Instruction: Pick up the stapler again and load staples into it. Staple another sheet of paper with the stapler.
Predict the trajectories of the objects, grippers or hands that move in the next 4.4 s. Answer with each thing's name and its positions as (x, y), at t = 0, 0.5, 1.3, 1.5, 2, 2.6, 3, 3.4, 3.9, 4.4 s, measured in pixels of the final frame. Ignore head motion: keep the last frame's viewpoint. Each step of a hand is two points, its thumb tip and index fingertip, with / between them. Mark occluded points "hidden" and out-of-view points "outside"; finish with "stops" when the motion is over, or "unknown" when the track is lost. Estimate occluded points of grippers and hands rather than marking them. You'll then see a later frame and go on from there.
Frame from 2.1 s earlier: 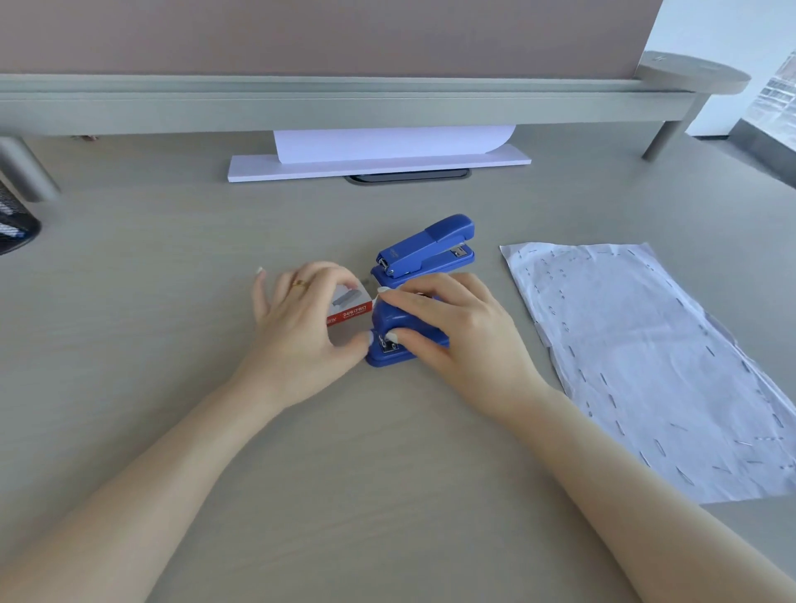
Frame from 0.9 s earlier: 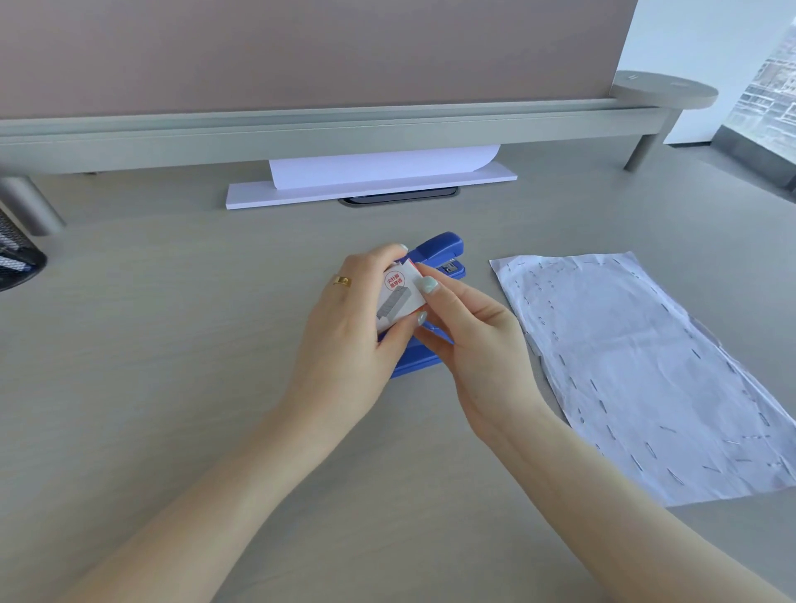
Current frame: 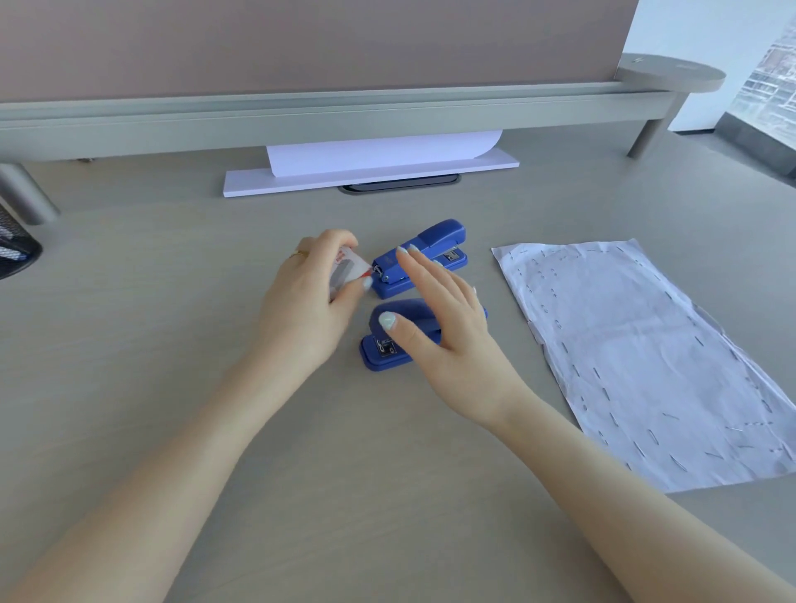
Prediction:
red and white staple box: (347, 270) (319, 286) (282, 307) stops
blue stapler: (417, 324) (417, 324) (513, 371) (509, 357) (507, 332) (504, 333) (511, 328) (500, 334) (494, 345) (500, 346)
white paper with staples: (638, 361) (638, 361) (691, 410) (697, 386) (675, 383) (652, 360) (624, 357) (640, 349) stops
left hand: (360, 276)/(354, 244) (347, 307)/(385, 250) (519, 382)/(503, 350) (526, 363)/(494, 339) (544, 332)/(498, 320) (516, 339)/(494, 321) (512, 324)/(514, 314) (543, 256)/(532, 258) (512, 286)/(527, 276) (498, 283)/(524, 269)
right hand: (385, 315)/(395, 248) (488, 327)/(493, 286) (582, 324)/(581, 340) (582, 319)/(585, 328) (570, 307)/(574, 318) (644, 380)/(654, 332) (614, 372)/(629, 329) (612, 368)/(633, 329) (627, 349)/(640, 316) (554, 311)/(549, 305)

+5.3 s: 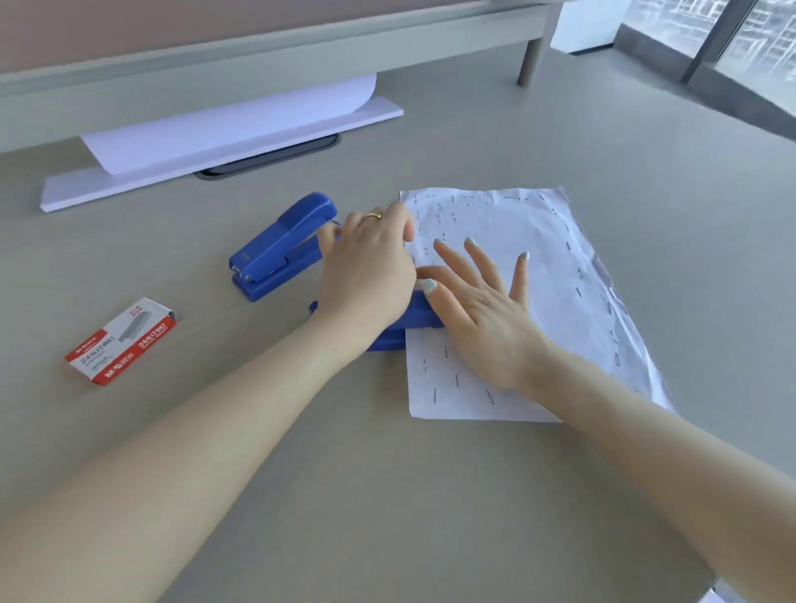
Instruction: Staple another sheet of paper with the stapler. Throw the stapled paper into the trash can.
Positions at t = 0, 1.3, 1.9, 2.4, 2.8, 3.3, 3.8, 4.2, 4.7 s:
blue stapler: (388, 327) (367, 295) (325, 312) (325, 312) (325, 312) hidden hidden hidden hidden
white paper with staples: (522, 305) (542, 279) (548, 313) (585, 316) (784, 271) outside outside outside outside
left hand: (377, 244)/(405, 235) (403, 283)/(399, 253) (476, 286)/(474, 306) (506, 311)/(501, 251) (762, 555)/outside outside outside outside (754, 543)/(736, 531)
right hand: (436, 277)/(406, 273) (528, 334)/(516, 364) (593, 317)/(552, 307) (641, 312)/(618, 301) outside unknown

